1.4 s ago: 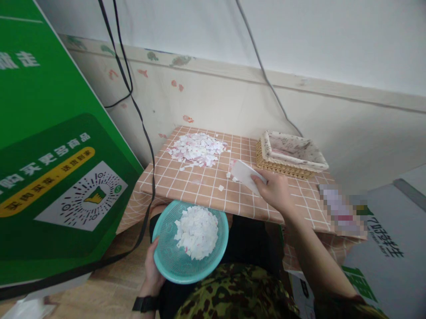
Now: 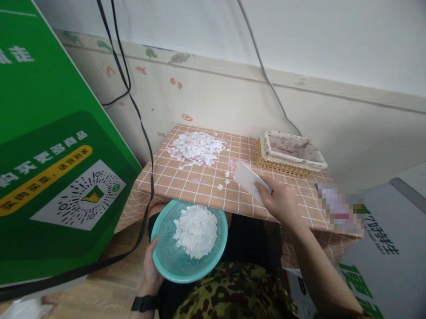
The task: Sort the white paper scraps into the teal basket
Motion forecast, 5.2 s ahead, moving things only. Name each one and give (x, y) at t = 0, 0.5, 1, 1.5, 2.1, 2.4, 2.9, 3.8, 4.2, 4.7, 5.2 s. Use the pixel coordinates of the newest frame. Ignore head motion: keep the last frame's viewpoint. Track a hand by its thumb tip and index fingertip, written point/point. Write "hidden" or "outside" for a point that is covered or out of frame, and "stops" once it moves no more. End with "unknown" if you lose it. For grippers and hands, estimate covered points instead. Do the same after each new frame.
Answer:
teal plastic basket: (190, 241) (189, 240) (189, 240) (189, 241) (191, 242) (198, 245) (200, 242) (194, 242) (194, 241) (192, 248) (193, 242)
white plastic scraper: (250, 181) (252, 182) (252, 182) (244, 179) (234, 182) (232, 188) (224, 202) (202, 184) (245, 175) (176, 183) (204, 168)
small bunch of white paper scraps: (225, 181) (225, 181) (225, 181) (222, 183) (217, 186) (214, 194) hidden hidden hidden hidden hidden
left hand: (159, 239)/(163, 235) (159, 239)/(162, 236) (160, 239)/(163, 235) (160, 239)/(163, 235) (162, 240)/(165, 237) (166, 242)/(169, 239) (168, 239)/(172, 234) (163, 241)/(167, 238) stops
right hand: (259, 184)/(256, 178) (261, 185)/(259, 179) (261, 187)/(258, 181) (252, 182)/(249, 176) (244, 185)/(238, 178) (244, 194)/(237, 189) (237, 211)/(229, 202) (206, 199)/(201, 187) (250, 176)/(248, 170) (175, 199)/(171, 187) (207, 184)/(205, 174)

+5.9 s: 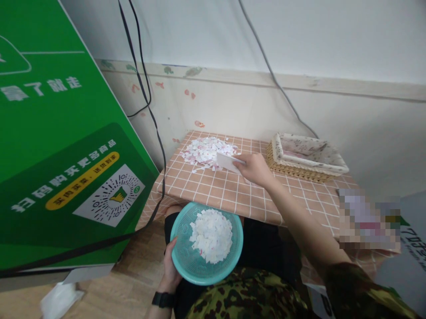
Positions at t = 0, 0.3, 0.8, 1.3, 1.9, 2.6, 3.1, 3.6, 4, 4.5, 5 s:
right hand: (237, 163)/(233, 162) (229, 157)/(227, 158) (229, 155)/(225, 156) (234, 156)/(231, 158) (234, 156)/(231, 156) (241, 158)/(237, 158) (232, 159)/(229, 160) (230, 158)/(226, 158) (237, 156)/(233, 157) (240, 164)/(242, 169) (233, 162)/(234, 167)

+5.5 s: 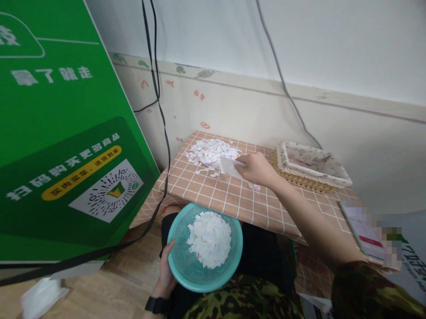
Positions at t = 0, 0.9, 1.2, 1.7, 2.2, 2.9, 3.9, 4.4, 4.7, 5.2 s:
white plastic scraper: (232, 167) (224, 174) (224, 168) (231, 175) (234, 183) (234, 188) (207, 168) (217, 167) stops
right hand: (239, 166)/(239, 171) (230, 170)/(230, 176) (231, 167)/(229, 170) (241, 177)/(235, 174) (246, 185)/(240, 182) (244, 204)/(235, 193) (217, 168)/(213, 169) (224, 165)/(224, 169) (226, 162)/(226, 166) (224, 161)/(222, 162)

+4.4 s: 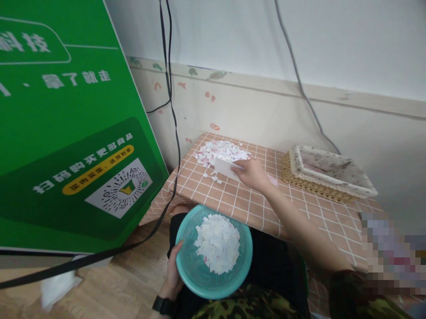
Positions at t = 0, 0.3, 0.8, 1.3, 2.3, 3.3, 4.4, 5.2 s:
white plastic scraper: (228, 169) (232, 168) (230, 168) (235, 173) (241, 173) (246, 173) (252, 188) (265, 195)
right hand: (236, 168)/(235, 172) (237, 165)/(237, 169) (236, 164)/(233, 164) (242, 169)/(237, 169) (247, 168)/(242, 168) (257, 172)/(250, 171) (263, 189)/(251, 169) (260, 171)/(261, 180)

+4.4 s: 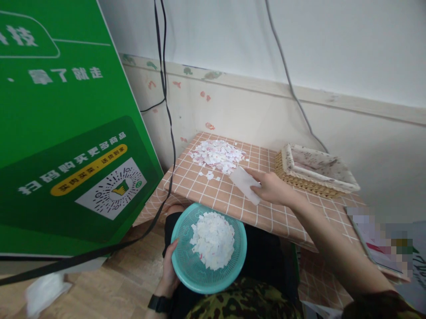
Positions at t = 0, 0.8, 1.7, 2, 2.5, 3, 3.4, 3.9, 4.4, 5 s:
white plastic scraper: (246, 185) (258, 191) (245, 192) (248, 190) (249, 190) (247, 192) (249, 193) stops
right hand: (256, 186)/(245, 167) (254, 169)/(254, 177) (233, 176)/(231, 176) (236, 172)/(231, 172) (236, 173)/(233, 174) (233, 174)/(233, 173) (232, 177)/(234, 175) (234, 179)/(236, 175) (234, 177)/(237, 174) (234, 178)/(233, 174)

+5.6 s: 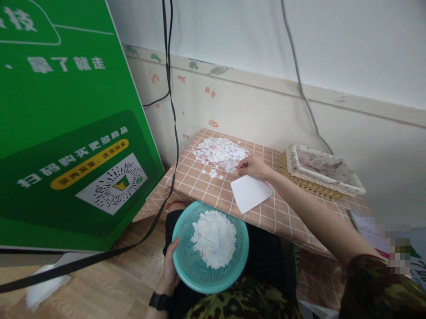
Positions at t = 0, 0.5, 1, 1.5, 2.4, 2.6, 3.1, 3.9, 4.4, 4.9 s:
teal plastic basket: (210, 247) (210, 247) (210, 247) (210, 247) (210, 246) (210, 247) (211, 247) (209, 247) (209, 247) (197, 241)
white plastic scraper: (250, 192) (254, 192) (258, 191) (254, 184) (276, 198) (294, 215) (275, 206) (250, 184) (259, 189) (295, 252)
left hand: (182, 239)/(186, 238) (182, 239)/(186, 238) (182, 239)/(186, 237) (182, 239)/(186, 237) (181, 239)/(186, 237) (182, 239)/(186, 237) (182, 239)/(187, 236) (181, 240)/(186, 237) (181, 239)/(185, 237) (170, 239)/(174, 235)
right hand: (235, 173)/(237, 173) (237, 173)/(238, 173) (241, 173)/(238, 170) (240, 167)/(240, 165) (253, 178)/(252, 178) (264, 193)/(262, 192) (254, 183)/(253, 182) (242, 168)/(245, 168) (245, 174)/(244, 175) (257, 221)/(263, 220)

